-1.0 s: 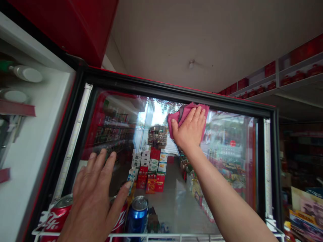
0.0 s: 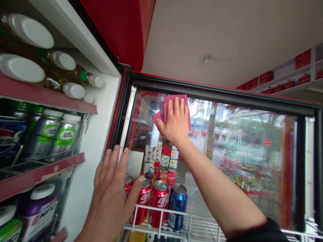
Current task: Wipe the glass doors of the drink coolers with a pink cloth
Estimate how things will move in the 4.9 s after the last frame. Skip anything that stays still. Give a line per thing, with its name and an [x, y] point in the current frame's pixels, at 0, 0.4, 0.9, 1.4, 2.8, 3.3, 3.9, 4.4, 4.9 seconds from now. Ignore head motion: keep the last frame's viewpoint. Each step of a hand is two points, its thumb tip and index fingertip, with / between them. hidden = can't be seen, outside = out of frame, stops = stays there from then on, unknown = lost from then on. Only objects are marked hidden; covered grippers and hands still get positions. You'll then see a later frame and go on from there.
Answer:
pink cloth: [173, 114] [147, 124] [180, 144] [192, 153] [178, 153] [149, 151] [190, 156] [227, 164] [264, 171]
left hand: [137, 177]/[127, 150] [125, 186]/[112, 157] [140, 188]/[130, 160] [124, 206]/[112, 175] [134, 211]/[121, 178] unknown
right hand: [158, 118]/[170, 101] [131, 134]/[138, 114] [167, 154]/[171, 135] [177, 159]/[186, 140] [171, 176]/[164, 152] [147, 165]/[139, 148] [185, 171]/[180, 152] [219, 177]/[216, 157] [248, 180]/[250, 159]

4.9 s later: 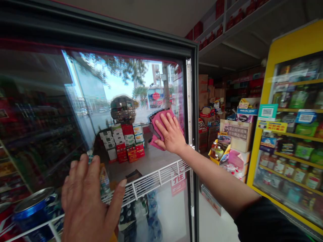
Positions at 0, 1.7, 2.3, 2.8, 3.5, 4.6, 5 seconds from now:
pink cloth: [165, 128] [152, 121] [140, 116] [131, 119] [96, 113] [37, 102] outside
left hand: [120, 184]/[96, 157] [113, 175]/[89, 152] unknown
right hand: [153, 141]/[154, 121] [138, 125]/[152, 106] [131, 128]/[131, 105] [121, 135]/[119, 110] [79, 129]/[80, 98] [10, 115]/[19, 77] outside

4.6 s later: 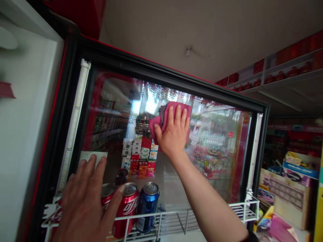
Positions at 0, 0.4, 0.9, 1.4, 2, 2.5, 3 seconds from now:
pink cloth: [172, 121] [127, 117] [100, 142] [156, 155] [102, 162] [147, 158] [192, 161]
left hand: [117, 190]/[103, 159] [87, 205]/[66, 171] [92, 213]/[69, 177] [88, 241]/[65, 208] outside/[65, 218] [133, 237]/[118, 203] [180, 220]/[170, 189]
right hand: [156, 125]/[171, 107] [106, 126]/[120, 102] [84, 163]/[81, 137] [148, 177]/[136, 160] [102, 181]/[81, 179] [146, 177]/[130, 169] [188, 179]/[181, 164]

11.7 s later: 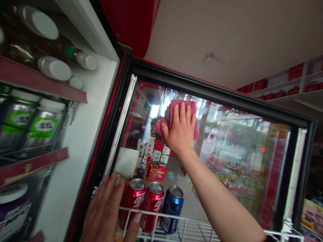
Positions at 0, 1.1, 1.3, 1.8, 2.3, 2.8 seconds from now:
pink cloth: [179, 120] [164, 157] [140, 155] [156, 157] [202, 165] [256, 176]
left hand: [129, 213]/[121, 183] outside/[90, 211] outside/[85, 218] outside/[134, 210] [204, 239]/[198, 204] outside/[234, 212]
right hand: [163, 123]/[175, 106] [160, 173]/[144, 165] [137, 172]/[121, 165] [152, 172]/[139, 162] [196, 184]/[190, 164] [241, 184]/[242, 166]

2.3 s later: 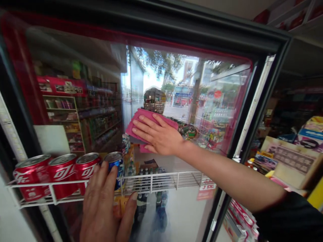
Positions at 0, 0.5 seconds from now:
pink cloth: [150, 129] [212, 128]
left hand: [131, 194]/[115, 168] [172, 192]/[164, 166]
right hand: [145, 148]/[132, 130] [198, 139]/[199, 121]

